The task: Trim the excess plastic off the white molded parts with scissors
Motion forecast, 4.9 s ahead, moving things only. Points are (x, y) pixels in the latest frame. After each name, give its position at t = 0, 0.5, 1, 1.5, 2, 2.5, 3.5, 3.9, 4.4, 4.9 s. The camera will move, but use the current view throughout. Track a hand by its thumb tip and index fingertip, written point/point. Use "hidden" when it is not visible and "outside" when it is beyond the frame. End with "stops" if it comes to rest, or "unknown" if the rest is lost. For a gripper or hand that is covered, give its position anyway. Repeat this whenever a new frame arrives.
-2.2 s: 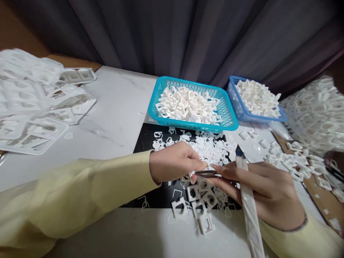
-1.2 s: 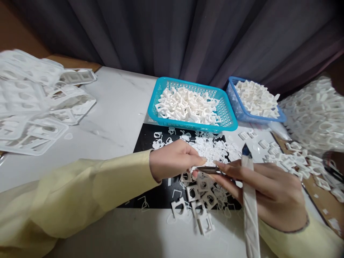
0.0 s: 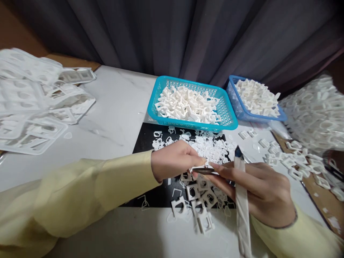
craft knife with long white-wrapped handle: (242, 203) (248, 204) (251, 204) (248, 204) (240, 204) (244, 203) (241, 204) (260, 206) (248, 207) (255, 208)
small metal snips with pink handle: (206, 171) (209, 171) (209, 173) (209, 174) (207, 172) (207, 170) (207, 172) (215, 172) (210, 173) (212, 175)
right hand: (214, 177)/(216, 171) (216, 178)/(218, 173) (218, 180)/(220, 176) (217, 181)/(220, 177) (216, 178)/(215, 173) (216, 176)/(217, 168) (216, 178)/(215, 172) (224, 179)/(225, 171) (217, 179)/(217, 169) (220, 182)/(220, 171)

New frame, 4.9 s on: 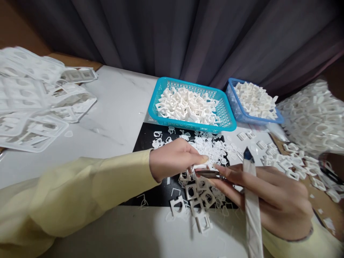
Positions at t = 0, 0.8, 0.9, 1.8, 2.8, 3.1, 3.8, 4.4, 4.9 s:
craft knife with long white-wrapped handle: (252, 205) (284, 194) (265, 175) hidden hidden hidden hidden hidden hidden
small metal snips with pink handle: (212, 173) (241, 151) (238, 149) hidden hidden hidden hidden hidden hidden
white square molded plastic part: (199, 168) (205, 155) (204, 154) hidden hidden hidden hidden hidden hidden
left hand: (210, 161)/(198, 173) (219, 142)/(217, 158) (218, 138)/(214, 157) unknown
right hand: (219, 180)/(220, 170) (242, 160)/(249, 154) (236, 160)/(242, 155) unknown

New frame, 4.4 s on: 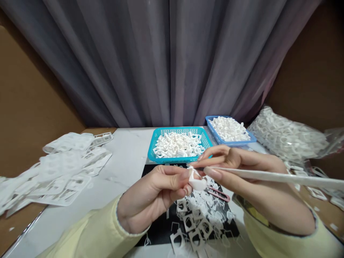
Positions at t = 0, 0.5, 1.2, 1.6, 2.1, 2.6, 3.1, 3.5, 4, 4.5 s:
craft knife with long white-wrapped handle: (269, 177) (269, 175) (268, 178) (267, 182) (264, 198) (270, 184) (270, 183) (269, 189) (273, 191) (270, 192)
left hand: (197, 182)/(192, 178) (197, 180)/(196, 175) (196, 178)/(194, 175) (198, 178)/(194, 175) (202, 178)/(200, 185) (202, 180)/(202, 183) (204, 180)/(202, 184) (205, 179)/(203, 183) (199, 178)/(200, 185) (200, 179)/(200, 187)
right hand: (210, 171)/(233, 187) (209, 169)/(228, 186) (209, 168)/(226, 188) (210, 170)/(227, 188) (207, 174)/(212, 187) (212, 176)/(235, 196) (211, 173)/(234, 193) (213, 177)/(234, 199) (221, 174)/(232, 192) (212, 182)/(228, 200)

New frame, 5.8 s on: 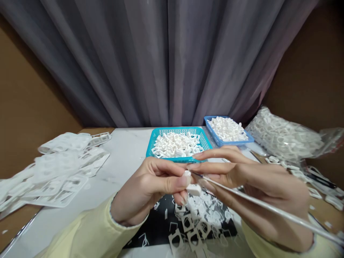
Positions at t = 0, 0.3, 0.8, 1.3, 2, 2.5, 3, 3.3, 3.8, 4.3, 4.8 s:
craft knife with long white-wrapped handle: (261, 204) (261, 203) (244, 215) (250, 207) (304, 164) (224, 206) (286, 211) (250, 174) (297, 211) (264, 205) (254, 208)
small metal snips with pink handle: (212, 192) (212, 192) (212, 192) (212, 192) (212, 192) (213, 188) (234, 191) (246, 174) (244, 185) (222, 187) (213, 185)
white square molded plastic part: (191, 183) (191, 184) (190, 182) (190, 184) (192, 178) (194, 184) (195, 186) (196, 182) (198, 181) (198, 189) (197, 189)
left hand: (195, 181)/(193, 185) (193, 180)/(191, 185) (194, 179)/(191, 183) (194, 181)/(191, 185) (195, 183)/(196, 182) (195, 188)/(199, 188) (193, 193)/(200, 192) (195, 186)/(199, 184) (196, 185)/(200, 183) (198, 194)/(203, 190) (198, 195)/(202, 193)
right hand: (209, 186)/(218, 200) (209, 186)/(221, 203) (208, 187)/(205, 199) (208, 184)/(208, 195) (283, 139)/(245, 119) (212, 197)/(212, 191) (246, 184)/(237, 175) (249, 168)/(242, 176) (249, 182)/(236, 188) (221, 198)/(219, 179) (221, 193)/(214, 182)

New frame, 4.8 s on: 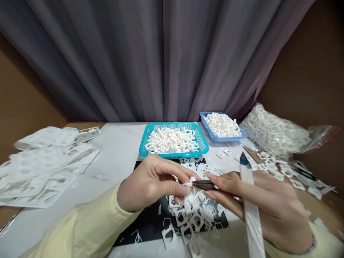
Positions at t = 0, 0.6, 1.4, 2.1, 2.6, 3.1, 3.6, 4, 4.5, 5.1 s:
craft knife with long white-wrapped handle: (251, 208) (249, 209) (249, 212) (253, 213) (252, 213) (250, 212) (268, 210) (247, 203) (209, 206) (193, 203)
small metal snips with pink handle: (209, 185) (207, 187) (207, 188) (209, 186) (208, 186) (207, 186) (225, 175) (222, 176) hidden hidden
white square molded plastic part: (191, 188) (191, 190) (191, 190) (191, 189) (192, 188) (192, 188) (191, 178) (170, 137) hidden hidden
left hand: (192, 194)/(196, 192) (191, 194)/(197, 193) (192, 192)/(196, 192) (192, 194)/(195, 192) (192, 191)/(195, 189) (193, 191)/(196, 189) (192, 176)/(194, 181) (175, 141)/(172, 143) outside (175, 188)/(172, 189)
right hand: (216, 192)/(209, 181) (212, 193)/(208, 185) (213, 193)/(206, 183) (213, 195)/(212, 183) (215, 193)/(211, 181) (213, 194)/(210, 184) (227, 184)/(227, 175) (224, 186)/(222, 176) (195, 197)/(195, 188) (181, 198)/(177, 186)

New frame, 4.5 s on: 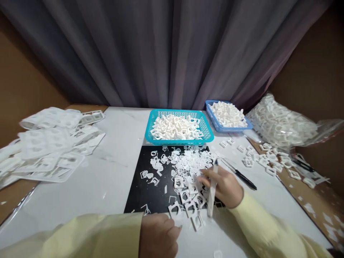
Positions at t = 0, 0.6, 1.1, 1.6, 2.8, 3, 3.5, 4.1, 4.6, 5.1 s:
craft knife with long white-wrapped handle: (213, 188) (198, 184) (209, 171) (207, 170) (217, 174) (218, 179) (207, 189) (220, 167) (223, 163) (221, 161)
white square molded plastic part: hidden (179, 169) (196, 160) (194, 164) (190, 165) (190, 164) (191, 163) (192, 166) (194, 159) (196, 162)
left hand: (178, 231)/(171, 245) (184, 171)/(179, 172) (200, 164)/(194, 161) (197, 161)/(191, 167) (195, 159)/(193, 166) (194, 158)/(192, 167) (195, 158)/(192, 167) (198, 163)/(192, 170) (195, 160)/(192, 157) (196, 161)/(196, 162)
right hand: (200, 180)/(199, 172) (187, 180)/(184, 169) (200, 163)/(197, 159) (196, 166)/(197, 162) (199, 168)/(200, 171) (200, 169)/(200, 173) (199, 168)/(197, 172) (199, 170)/(206, 174) (203, 160)/(209, 166) (202, 160)/(208, 166)

